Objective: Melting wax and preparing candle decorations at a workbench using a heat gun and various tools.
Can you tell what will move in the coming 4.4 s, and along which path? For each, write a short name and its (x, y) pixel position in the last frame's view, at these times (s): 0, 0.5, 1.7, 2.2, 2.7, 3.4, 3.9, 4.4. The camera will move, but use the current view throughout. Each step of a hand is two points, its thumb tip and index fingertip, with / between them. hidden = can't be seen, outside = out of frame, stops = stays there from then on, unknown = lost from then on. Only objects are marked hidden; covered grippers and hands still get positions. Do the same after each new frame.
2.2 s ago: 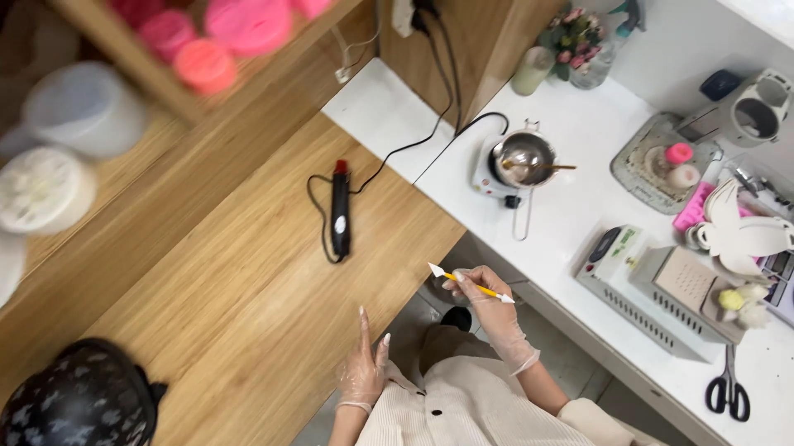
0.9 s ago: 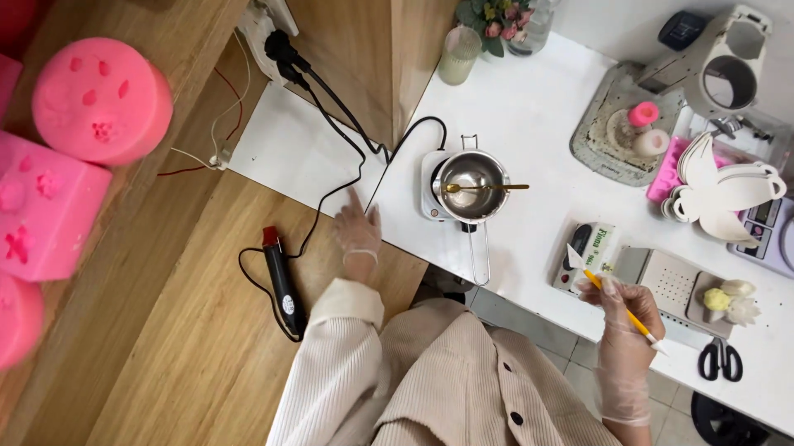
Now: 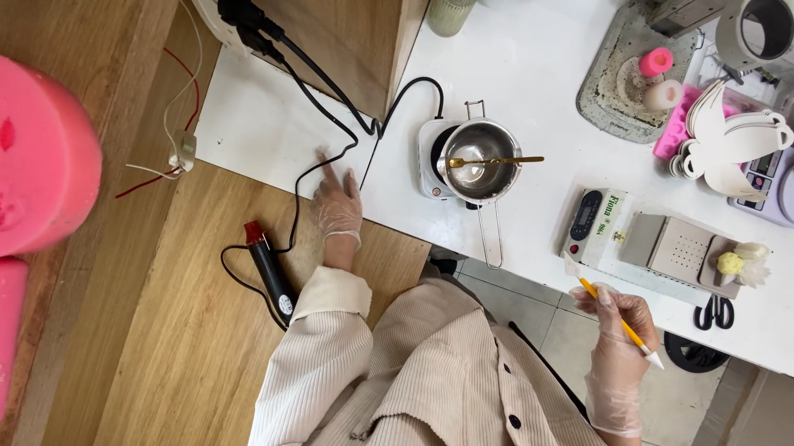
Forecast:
yellow sculpting tool with white tips: (613, 313) (616, 317) (605, 294) (609, 271) (620, 260) (631, 308) (626, 329) (605, 198)
left hand: (352, 172)/(315, 150) (327, 171)/(283, 157) (288, 169)/(268, 138) (320, 180)/(297, 156) (350, 180)/(324, 152) (420, 203)/(394, 156) (440, 220)/(422, 171) (424, 175)/(402, 152)
right hand: (603, 292)/(601, 297) (607, 297)/(606, 303) (594, 274)/(594, 279) (596, 253)/(595, 258) (612, 243)/(609, 248) (619, 285)/(614, 288) (619, 312)/(614, 314) (603, 190)/(601, 190)

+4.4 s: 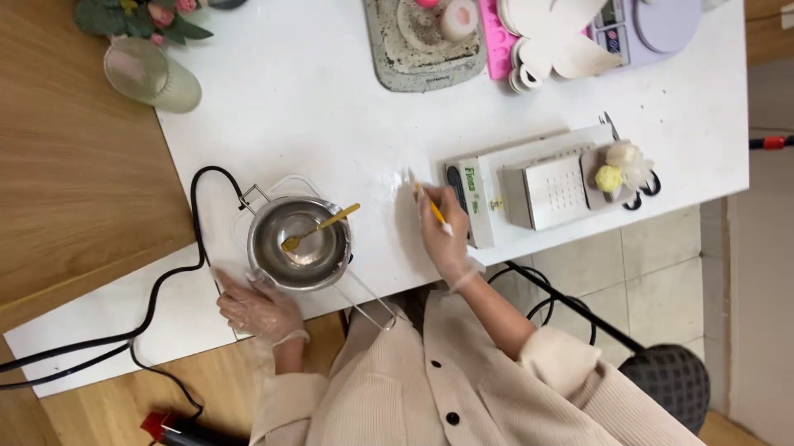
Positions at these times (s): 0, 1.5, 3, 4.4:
yellow sculpting tool with white tips: (432, 206) (388, 193) (373, 182) (400, 188)
left hand: (256, 279)/(215, 276) (257, 260)/(216, 271) (341, 386)/(320, 383) (383, 325)/(384, 309)
right hand: (423, 200)/(424, 198) (379, 183)/(381, 181) (360, 192)/(353, 187) (381, 195)/(375, 190)

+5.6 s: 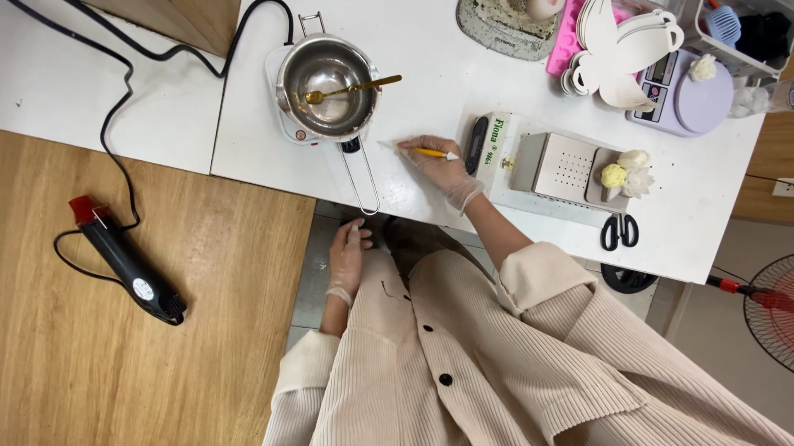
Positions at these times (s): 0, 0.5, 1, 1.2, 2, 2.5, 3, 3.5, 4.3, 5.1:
yellow sculpting tool with white tips: (422, 151) (406, 204) (394, 216) (397, 217) (424, 152) (404, 97) (400, 83) (396, 94) (390, 173) (427, 190)
left hand: (355, 227)/(363, 221) (327, 187)/(373, 215) (323, 188)/(366, 217) (329, 187)/(366, 212) (283, 116)/(351, 127) (276, 65)/(343, 89) (281, 64)/(345, 90) (273, 83)/(351, 98) (347, 161)/(376, 171) (340, 164)/(372, 177)
right hand: (407, 153)/(401, 149) (391, 204)/(388, 198) (379, 217)/(375, 210) (380, 218)/(377, 211) (395, 153)/(388, 140) (381, 98)/(370, 88) (377, 84)/(368, 75) (375, 95)/(367, 86) (384, 168)/(372, 151) (419, 181)/(413, 168)

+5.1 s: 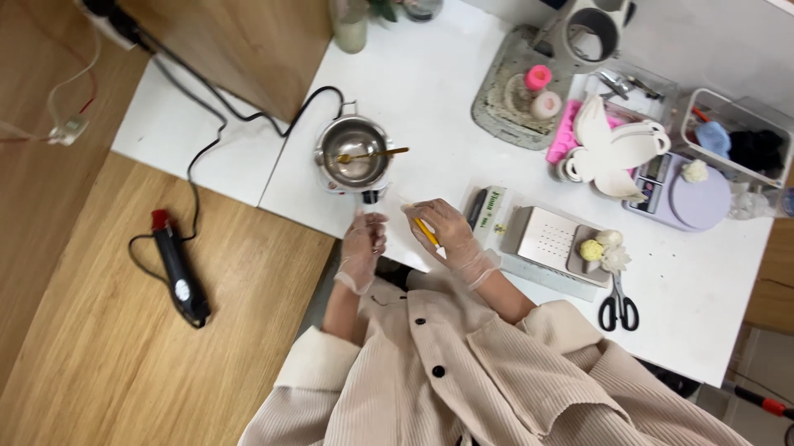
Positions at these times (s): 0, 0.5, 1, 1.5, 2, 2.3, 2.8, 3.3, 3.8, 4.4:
yellow sculpting tool with white tips: (423, 229) (584, 172) (570, 120) (486, 52) (474, 21) (452, 46) (435, 70) (436, 133) (430, 90) (434, 124)
left hand: (359, 208)/(384, 222) (357, 209)/(371, 214) (368, 215)/(387, 221) (348, 212)/(363, 220) (324, 256)/(341, 260) (330, 253)/(344, 256) (334, 242)/(349, 252) (328, 272)/(346, 275) (332, 287)/(349, 289) (343, 251)/(353, 259)
right hand: (417, 222)/(412, 209) (563, 163)/(560, 154) (557, 123)/(543, 122) (482, 52)/(480, 49) (466, 21)/(463, 19) (448, 48)/(445, 45) (430, 76)/(426, 73) (436, 140)/(430, 138) (423, 98)/(418, 98) (428, 134)/(423, 133)

